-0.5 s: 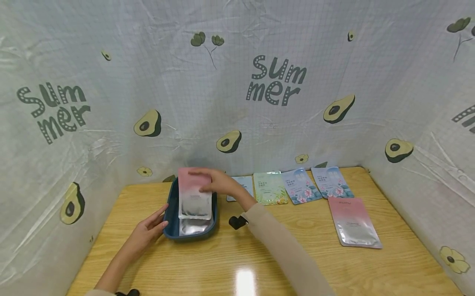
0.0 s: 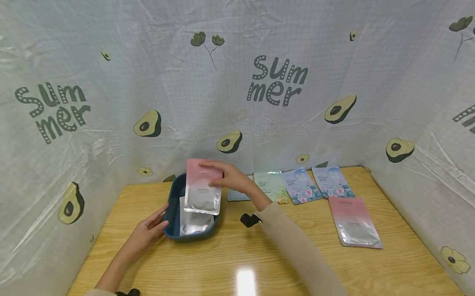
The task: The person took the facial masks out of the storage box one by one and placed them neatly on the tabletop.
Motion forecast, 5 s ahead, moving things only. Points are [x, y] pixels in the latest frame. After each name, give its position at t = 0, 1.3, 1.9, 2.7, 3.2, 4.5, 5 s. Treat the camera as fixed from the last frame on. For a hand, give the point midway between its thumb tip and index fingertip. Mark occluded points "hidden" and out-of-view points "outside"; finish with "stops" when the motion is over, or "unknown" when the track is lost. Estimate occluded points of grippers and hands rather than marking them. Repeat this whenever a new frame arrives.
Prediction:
pink and silver facial mask packet: [203, 187] [236, 189] [257, 197] [299, 218] [314, 226] stops
right hand: [201, 174] [235, 176] [256, 183] [297, 203] [308, 213] [314, 209] [296, 200]

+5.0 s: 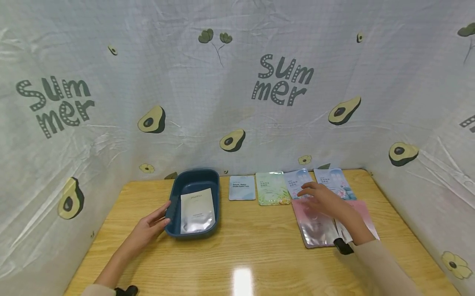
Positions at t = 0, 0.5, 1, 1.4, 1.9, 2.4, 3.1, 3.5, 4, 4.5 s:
right hand: [299, 199] [255, 188] [219, 178] [200, 166] [186, 176] [187, 191] stops

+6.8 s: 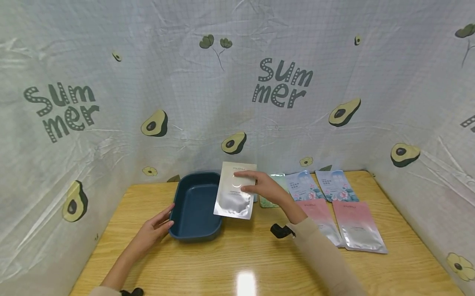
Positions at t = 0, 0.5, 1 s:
cream and silver facial mask packet: [236, 190] [263, 201] [279, 218]
right hand: [235, 182] [260, 191] [273, 207]

